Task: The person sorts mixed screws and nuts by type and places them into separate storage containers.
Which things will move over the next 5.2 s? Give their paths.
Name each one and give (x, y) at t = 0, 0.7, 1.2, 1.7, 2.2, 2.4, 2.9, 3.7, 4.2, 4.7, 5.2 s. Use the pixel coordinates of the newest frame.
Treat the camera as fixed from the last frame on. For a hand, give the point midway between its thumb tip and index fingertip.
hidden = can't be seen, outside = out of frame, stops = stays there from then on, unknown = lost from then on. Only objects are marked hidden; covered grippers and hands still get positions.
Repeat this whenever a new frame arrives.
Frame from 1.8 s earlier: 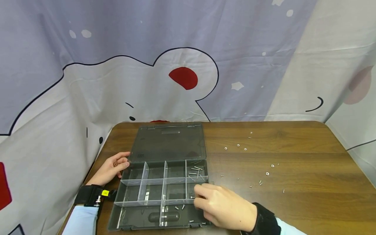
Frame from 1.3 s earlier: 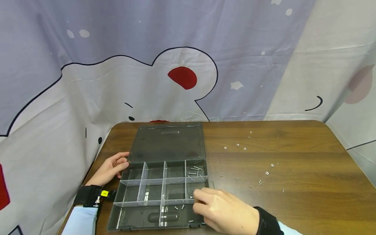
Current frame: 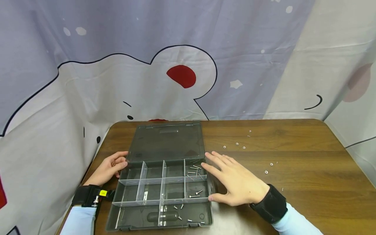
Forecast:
thin silver screw: hidden hidden (220, 173) (220, 170) hidden hidden hidden (213, 181) (216, 180) (221, 174) (200, 170)
right hand: (203, 179) (216, 173) (220, 171) (222, 169) (203, 169) (208, 165) (220, 169) (212, 184) (219, 181) (225, 176) (206, 171)

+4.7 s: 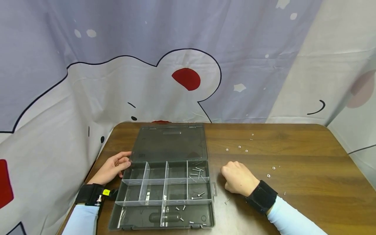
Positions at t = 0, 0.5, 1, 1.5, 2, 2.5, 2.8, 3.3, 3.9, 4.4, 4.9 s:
thin silver screw: (224, 176) (203, 171) (175, 180) hidden hidden hidden hidden hidden hidden hidden hidden
thin silver screw: (227, 200) (227, 200) (227, 200) (227, 200) (227, 200) (227, 200) (227, 200) (228, 198) (217, 184) (182, 176) (170, 179)
right hand: (227, 178) (209, 173) (181, 180) (164, 190) (189, 185) (219, 193) (223, 200) (228, 198) (223, 185) (190, 177) (177, 179)

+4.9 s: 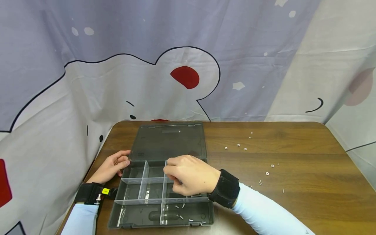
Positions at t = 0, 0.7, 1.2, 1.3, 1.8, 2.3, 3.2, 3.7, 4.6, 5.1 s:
thin silver screw: (169, 178) (177, 193) (177, 193) (177, 193) (177, 193) (177, 193) (177, 193) hidden hidden hidden
thin silver screw: (250, 138) (250, 138) (249, 138) (249, 138) (249, 138) (250, 140) (181, 175) hidden hidden hidden
right hand: (176, 178) (194, 167) (229, 145) (234, 142) (248, 142) (251, 145) (187, 172) (169, 184) (238, 181) (271, 184)

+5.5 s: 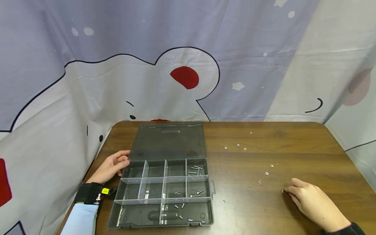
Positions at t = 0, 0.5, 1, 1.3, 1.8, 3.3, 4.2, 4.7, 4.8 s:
thin silver screw: (283, 191) (283, 190) (280, 189) (272, 183) (222, 176) (174, 188) stops
right hand: (282, 191) (279, 189) (278, 187) (273, 186) (226, 177) (202, 175) (253, 179) (256, 182) (256, 181)

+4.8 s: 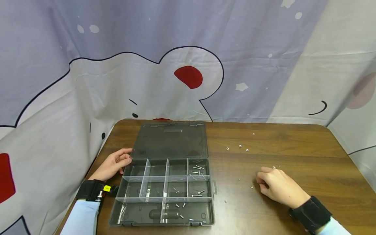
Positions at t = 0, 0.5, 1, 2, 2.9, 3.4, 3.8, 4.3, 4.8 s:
thin silver screw: (260, 182) (256, 180) (227, 167) hidden hidden hidden hidden hidden hidden
thin silver screw: (260, 185) (260, 185) (260, 185) (260, 185) (260, 185) (260, 185) (256, 183) (250, 183) (211, 176)
right hand: (258, 183) (257, 180) (230, 169) (166, 185) (224, 175) (248, 181) (253, 184) (255, 186) (217, 176)

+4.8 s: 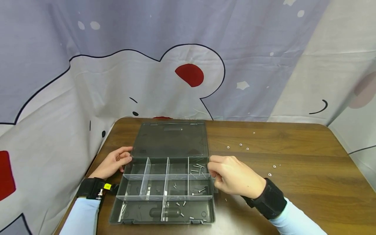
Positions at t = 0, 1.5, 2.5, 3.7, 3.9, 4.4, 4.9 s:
tiny silver screw: hidden hidden (254, 188) (191, 162) (174, 162) hidden hidden
right hand: (217, 175) (205, 174) (248, 187) (195, 161) (179, 161) (154, 165) (173, 167)

